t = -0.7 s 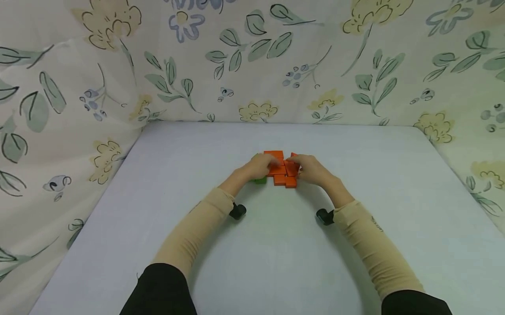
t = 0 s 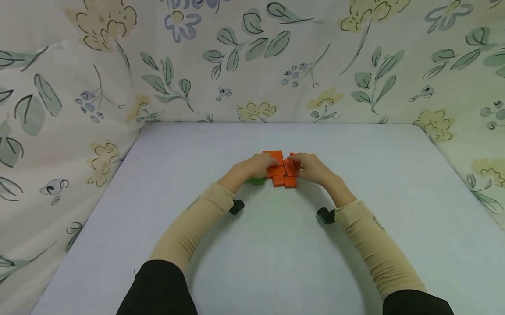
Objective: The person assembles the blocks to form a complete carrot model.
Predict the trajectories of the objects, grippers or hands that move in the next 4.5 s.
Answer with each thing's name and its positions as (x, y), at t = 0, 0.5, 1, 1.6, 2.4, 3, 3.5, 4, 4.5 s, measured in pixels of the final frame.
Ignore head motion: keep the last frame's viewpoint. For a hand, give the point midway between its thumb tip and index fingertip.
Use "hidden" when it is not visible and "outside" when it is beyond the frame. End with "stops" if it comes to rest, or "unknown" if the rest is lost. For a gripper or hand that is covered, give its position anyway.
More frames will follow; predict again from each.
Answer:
orange rectangular block: (275, 171) (275, 174) (277, 175) (262, 199) (263, 210) stops
orange rectangular block: (290, 168) (290, 168) (291, 168) (290, 168) (288, 169) (292, 171) (283, 204) (281, 208) (279, 208)
left hand: (273, 170) (275, 173) (277, 177) (261, 200) (263, 212) (267, 203) (265, 200) (264, 203) (264, 204)
right hand: (292, 167) (295, 166) (294, 166) (292, 166) (291, 167) (292, 172) (283, 205) (281, 210) (279, 205)

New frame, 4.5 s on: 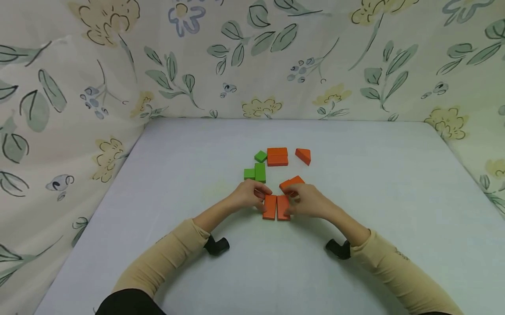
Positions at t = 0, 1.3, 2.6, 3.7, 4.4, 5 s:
right hand: (283, 205) (287, 207) (291, 162) (286, 158) (283, 166) (282, 169)

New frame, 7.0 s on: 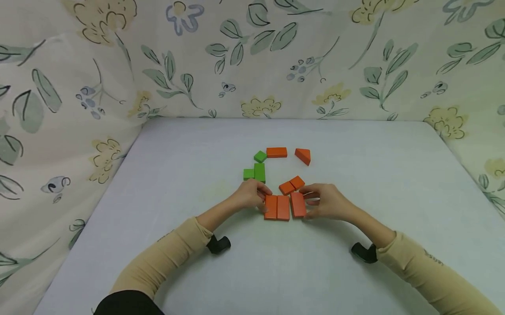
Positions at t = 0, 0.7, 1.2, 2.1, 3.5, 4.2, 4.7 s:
orange square block: (297, 183) (297, 183) (297, 183) (305, 181) (283, 230) (282, 223) (281, 223)
right hand: (302, 205) (298, 211) (300, 205) (306, 183) (287, 231) (286, 225) (285, 226)

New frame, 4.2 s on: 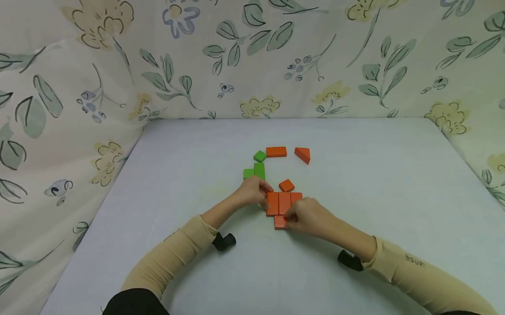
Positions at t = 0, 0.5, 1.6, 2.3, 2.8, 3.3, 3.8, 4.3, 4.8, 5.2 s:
orange square block: (286, 186) (286, 186) (286, 186) (292, 184) (296, 209) (296, 225) (297, 229) (295, 227) (293, 222) (292, 223)
right hand: (285, 225) (284, 225) (290, 183) (296, 185) (300, 211) (300, 227) (299, 232) (299, 230) (296, 225) (295, 225)

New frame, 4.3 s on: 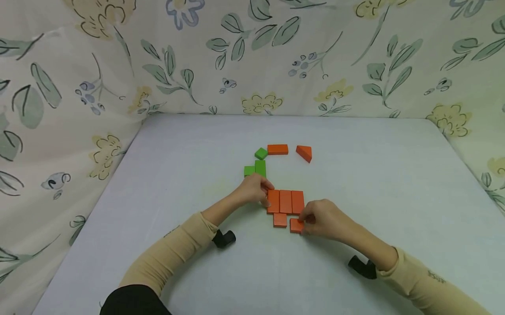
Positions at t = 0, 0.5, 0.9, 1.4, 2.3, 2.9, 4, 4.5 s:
orange rectangular block: (278, 150) (278, 150) (278, 150) (278, 150) (278, 152) (284, 171) (288, 226) (289, 236)
right hand: (301, 229) (298, 224) (297, 224) (292, 172) (285, 153) (291, 175) (296, 230) (296, 239)

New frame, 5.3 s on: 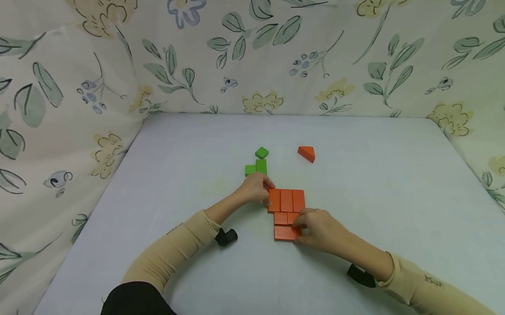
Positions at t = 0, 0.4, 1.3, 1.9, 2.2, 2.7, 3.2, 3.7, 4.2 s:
orange triangular block: (307, 153) (307, 153) (307, 154) (306, 154) (311, 156) (311, 159) (313, 162) (307, 177) (294, 214)
right hand: (294, 237) (294, 235) (315, 153) (308, 148) (320, 153) (319, 157) (322, 161) (317, 179) (302, 215)

